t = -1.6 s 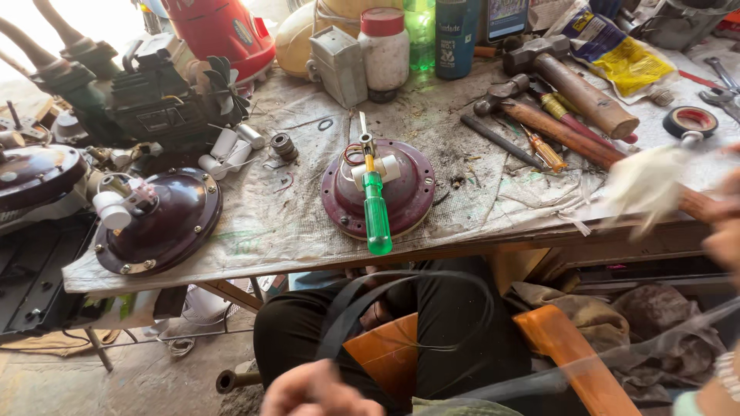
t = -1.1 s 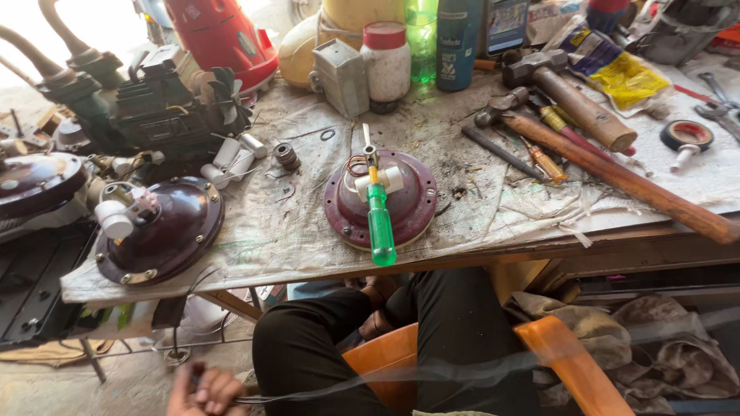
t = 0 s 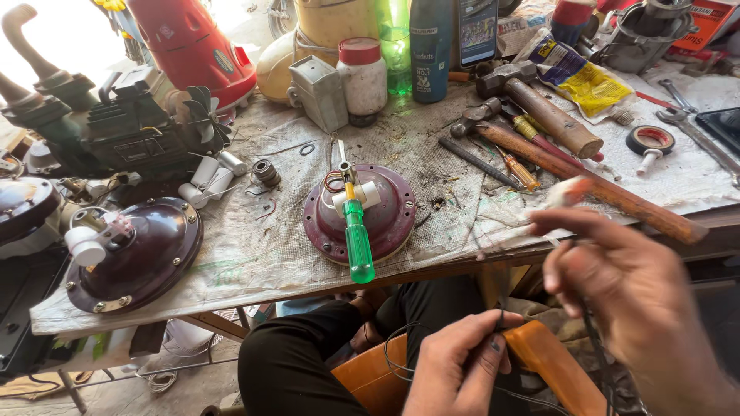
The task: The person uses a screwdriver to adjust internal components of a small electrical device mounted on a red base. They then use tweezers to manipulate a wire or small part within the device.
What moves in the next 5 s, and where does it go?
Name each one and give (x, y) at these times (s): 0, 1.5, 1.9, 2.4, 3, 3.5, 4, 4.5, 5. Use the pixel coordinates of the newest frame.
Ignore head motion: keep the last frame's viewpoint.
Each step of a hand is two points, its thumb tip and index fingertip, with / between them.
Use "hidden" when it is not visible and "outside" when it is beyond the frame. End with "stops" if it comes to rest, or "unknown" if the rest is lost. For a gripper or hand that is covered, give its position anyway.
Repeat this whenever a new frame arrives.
black power cord with white and orange plug: (504, 314) (508, 244) (486, 229) (477, 236) (396, 268) (399, 274) (398, 269) (469, 262) (475, 281)
left hand: (496, 340)/(513, 321) (501, 254)/(529, 264) (500, 241)/(502, 211) (483, 254)/(497, 241) (395, 270)/(401, 263) (397, 278)/(402, 268) (400, 278)/(401, 266) (468, 266)/(469, 261) (476, 307)/(480, 292)
right hand: (557, 259)/(537, 231) (493, 308)/(506, 300) (512, 236)/(514, 221) (666, 64)/(672, 57) outside outside outside (554, 261)/(543, 249) (493, 268)/(482, 257)

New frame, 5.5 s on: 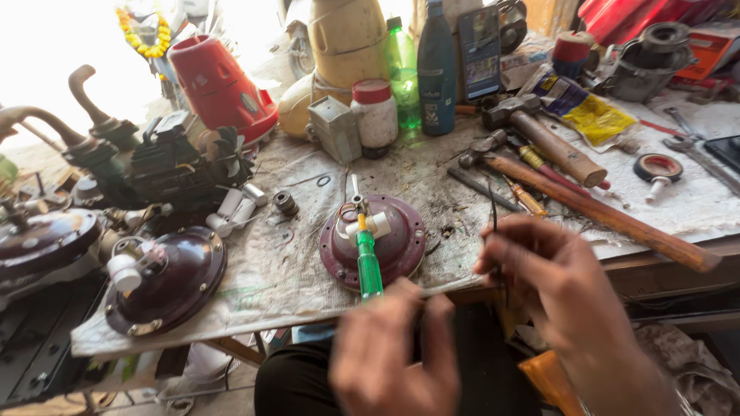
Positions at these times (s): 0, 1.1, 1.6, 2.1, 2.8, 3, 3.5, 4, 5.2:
maroon ceiling fan motor with white capacitor: (372, 243) (376, 275) (391, 294) (396, 296) (396, 297) (396, 295) (397, 296) stops
green-handled screwdriver: (365, 243) (361, 307) (365, 347) (371, 348) (374, 351) (377, 346) (382, 344) (388, 338) (394, 334)
black power cord with white and orange plug: (497, 248) (474, 249) (466, 262) (456, 272) (451, 280) stops
left hand: (438, 300)/(409, 280) (384, 327)/(381, 346) (389, 376)/(391, 351) (396, 374)/(395, 350) (402, 377)/(398, 353) (404, 376)/(402, 356) (411, 372)/(405, 341) (418, 362)/(410, 335) (426, 360)/(420, 333)
right hand: (500, 246)/(492, 236) (474, 250)/(466, 230) (471, 268)/(462, 247) (464, 280)/(459, 262) (459, 294)/(456, 275) (454, 288)/(451, 270) stops

